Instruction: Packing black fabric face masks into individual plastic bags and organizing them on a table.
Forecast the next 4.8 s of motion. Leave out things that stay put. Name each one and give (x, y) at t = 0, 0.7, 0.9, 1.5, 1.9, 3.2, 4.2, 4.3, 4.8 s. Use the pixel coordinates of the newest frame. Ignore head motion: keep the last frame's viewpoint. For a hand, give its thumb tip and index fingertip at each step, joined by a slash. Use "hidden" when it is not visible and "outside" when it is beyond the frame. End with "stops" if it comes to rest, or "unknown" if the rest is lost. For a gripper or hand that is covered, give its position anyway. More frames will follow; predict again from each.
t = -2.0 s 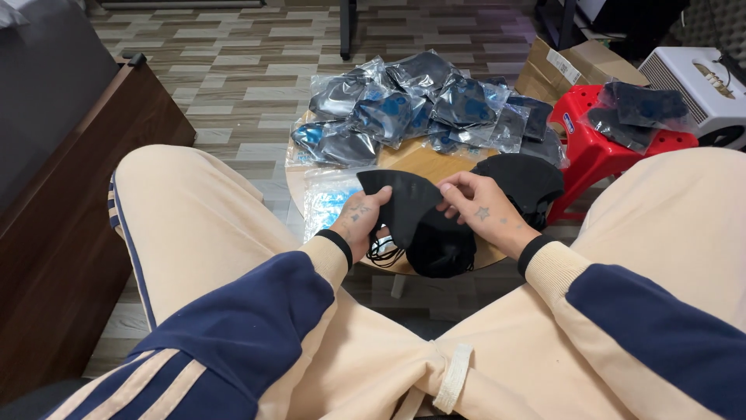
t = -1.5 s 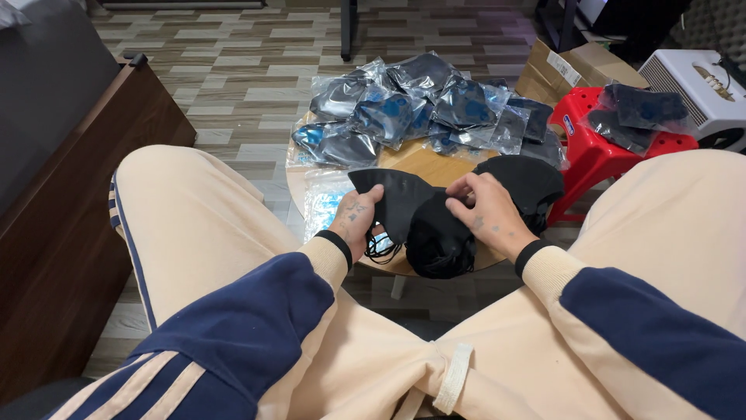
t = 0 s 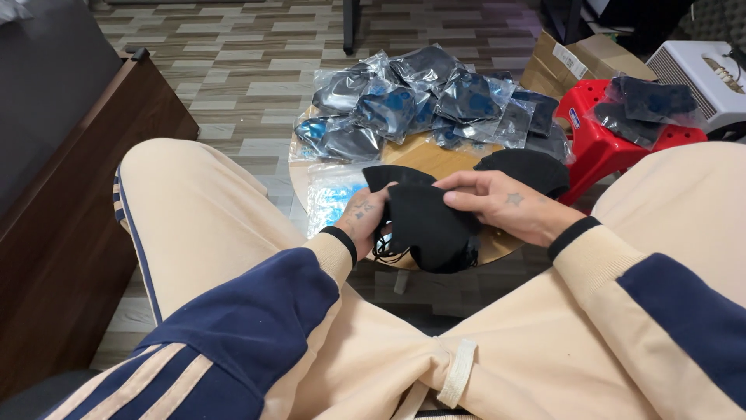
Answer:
stack of black fabric masks: (393, 187) (420, 207) (422, 208) (423, 203) (412, 208) (392, 199) (412, 207) (419, 207) (419, 203)
black fabric mask: hidden hidden hidden hidden (449, 238) (450, 206) (426, 210) (426, 208) hidden
left hand: (402, 182)/(402, 190) (396, 153)/(432, 189) (413, 170)/(417, 194) (388, 154)/(413, 154) (405, 183)/(404, 197) (380, 181)/(372, 193) (422, 175)/(425, 198) (409, 160)/(419, 191) (386, 150)/(407, 158)
right hand: (444, 198)/(433, 189) (438, 185)/(444, 180) (441, 183)/(445, 183) (444, 182)/(433, 197) (442, 185)/(441, 193) (471, 184)/(469, 177) (438, 194)/(443, 186) (437, 191)/(442, 183) (443, 179)/(437, 181)

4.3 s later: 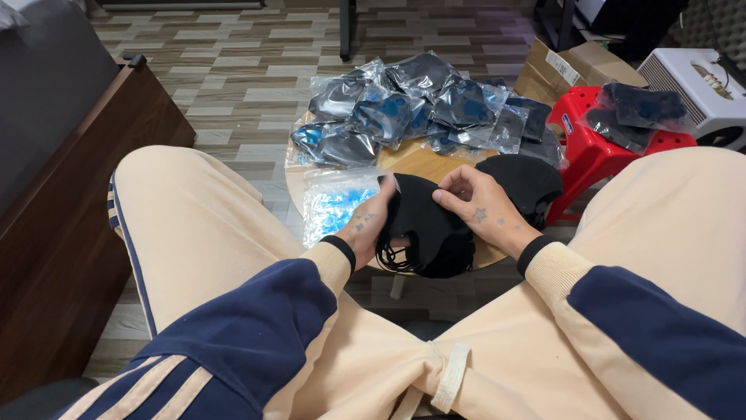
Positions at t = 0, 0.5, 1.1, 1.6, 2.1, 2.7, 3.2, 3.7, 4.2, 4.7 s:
stack of black fabric masks: (415, 212) (415, 208) (417, 210) (400, 209) (391, 206) (391, 207) (390, 204) (409, 215) (417, 218) (422, 209)
black fabric mask: hidden hidden hidden hidden (435, 226) (441, 222) (424, 218) (421, 218) hidden hidden
left hand: (404, 166)/(415, 196) (382, 156)/(403, 164) (401, 168)/(416, 179) (387, 182)/(386, 197) (377, 183)/(375, 198) (376, 186)/(374, 200) (389, 182)/(385, 198) (420, 183)/(420, 200) (407, 179)/(415, 202) (390, 166)/(407, 163)
right hand: (433, 196)/(438, 189) (438, 185)/(432, 187) (436, 182)/(428, 191) (440, 192)/(440, 191) (446, 226)/(451, 190) (458, 201)/(458, 191) (443, 199)/(431, 191) (437, 199)/(440, 198) (437, 195)/(439, 192) (445, 186)/(433, 198)

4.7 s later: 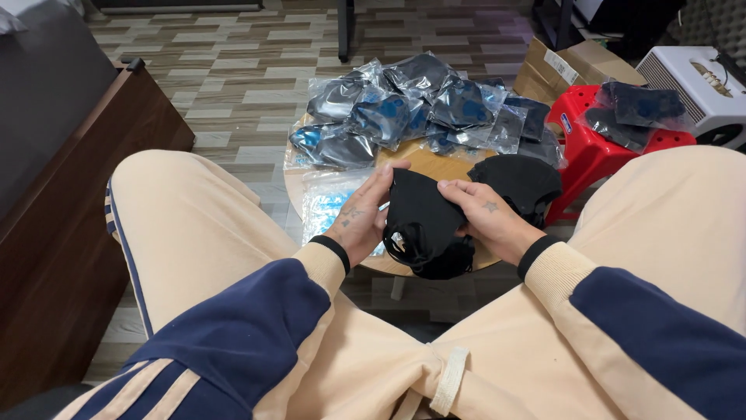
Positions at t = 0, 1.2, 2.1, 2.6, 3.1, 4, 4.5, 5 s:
stack of black fabric masks: (421, 211) (400, 213) (392, 209) (389, 203) (413, 216) (420, 215) (403, 209) (390, 208)
black fabric mask: hidden (440, 233) (441, 224) (418, 218) (419, 218) hidden hidden hidden
left hand: (388, 168)/(405, 165) (386, 195)/(381, 203) (376, 189)/(371, 199) (393, 184)/(388, 195) (407, 179)/(416, 200) (382, 165)/(404, 167) (396, 193)/(396, 201) (380, 196)/(372, 201)
right hand: (444, 187)/(432, 200) (447, 223)/(454, 195) (458, 199)/(460, 191) (441, 199)/(436, 189) (436, 196)/(441, 191) (440, 186)/(429, 198) (449, 180)/(444, 194) (450, 223)/(459, 193)

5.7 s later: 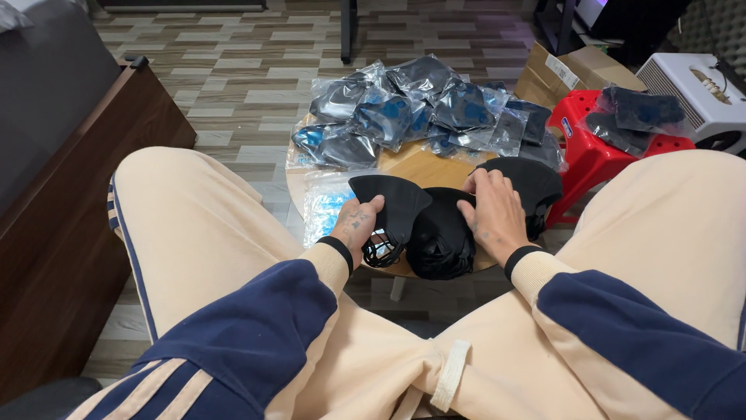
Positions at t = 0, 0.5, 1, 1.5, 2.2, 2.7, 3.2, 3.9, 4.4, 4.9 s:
stack of black fabric masks: (394, 207) (388, 203) (411, 214) (420, 215) (421, 216) (390, 207) (396, 210) (395, 204) (414, 217) (421, 214)
black fabric mask: (442, 226) (458, 208) (425, 216) hidden hidden hidden hidden hidden hidden hidden
black fabric mask: hidden hidden hidden hidden hidden (439, 229) (439, 229) (423, 213) (423, 217) hidden
left hand: (382, 198)/(369, 203) (381, 186)/(372, 192) (423, 196)/(424, 207) (411, 175)/(417, 200) (409, 177)/(418, 189) (372, 188)/(367, 197) (380, 188)/(368, 198) (399, 182)/(389, 192) (418, 186)/(421, 202) (402, 175)/(415, 193)
right hand: (463, 205)/(470, 193) (479, 187)/(475, 180) (445, 200)/(449, 194) (444, 189)/(443, 189) (443, 188)/(435, 195) (452, 220)/(462, 195) (459, 214)/(469, 196) (452, 198)/(444, 190) (444, 202)/(449, 197) (446, 190)/(441, 196)

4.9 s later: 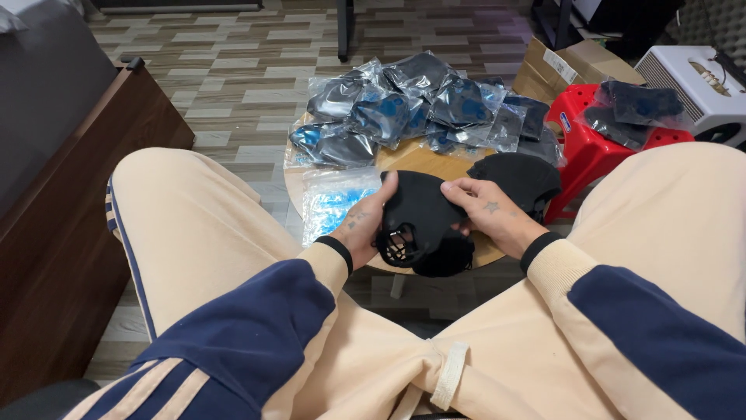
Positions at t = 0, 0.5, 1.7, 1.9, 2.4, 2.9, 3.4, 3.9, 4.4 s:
stack of black fabric masks: (418, 211) (417, 206) (396, 209) (396, 210) (381, 201) (403, 212) (413, 214) (416, 205) (417, 214)
black fabric mask: hidden hidden (440, 230) (440, 230) (461, 205) (419, 214) (419, 215) hidden hidden
left hand: (398, 173)/(411, 190) (382, 162)/(407, 171) (380, 185)/(379, 196) (381, 186)/(378, 196) (359, 181)/(359, 190) (405, 178)/(400, 190) (398, 171)/(405, 194) (378, 157)/(390, 170) (403, 179)/(415, 191)
right hand: (443, 187)/(439, 193) (442, 184)/(433, 193) (453, 220)/(464, 190) (459, 211)/(466, 196) (491, 182)/(486, 182) (443, 199)/(447, 196) (440, 197)/(444, 194) (439, 184)/(433, 195) (438, 186)/(432, 196)

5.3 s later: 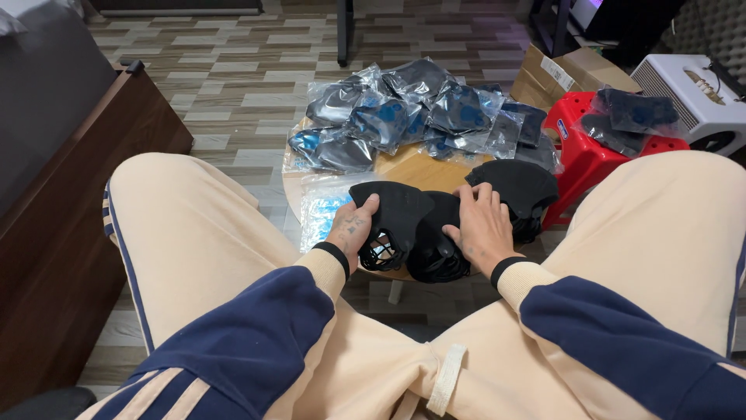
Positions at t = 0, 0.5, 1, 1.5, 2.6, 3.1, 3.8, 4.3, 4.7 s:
stack of black fabric masks: (395, 215) (389, 210) (394, 209) (414, 216) (415, 211) (423, 196) (449, 177) stops
black fabric mask: (437, 233) (445, 216) (415, 214) (420, 216) hidden hidden hidden hidden hidden
clear plastic bag with blue print: (324, 210) (324, 210) (324, 210) (324, 210) (324, 210) (324, 210) (324, 210) (356, 214) (358, 214)
left hand: (381, 192)/(372, 200) (371, 189)/(364, 199) (397, 183)/(389, 192) (405, 177)/(411, 202) (381, 165)/(401, 171) (397, 190)/(398, 190) (371, 231)/(357, 222) (338, 212)/(317, 208) (332, 212)/(308, 206)
right hand: (449, 228)/(459, 197) (465, 194)/(463, 190) (441, 202)/(431, 195) (438, 203)/(443, 196) (438, 187)/(432, 191) (424, 190)/(426, 187) (456, 172)/(459, 168) stops

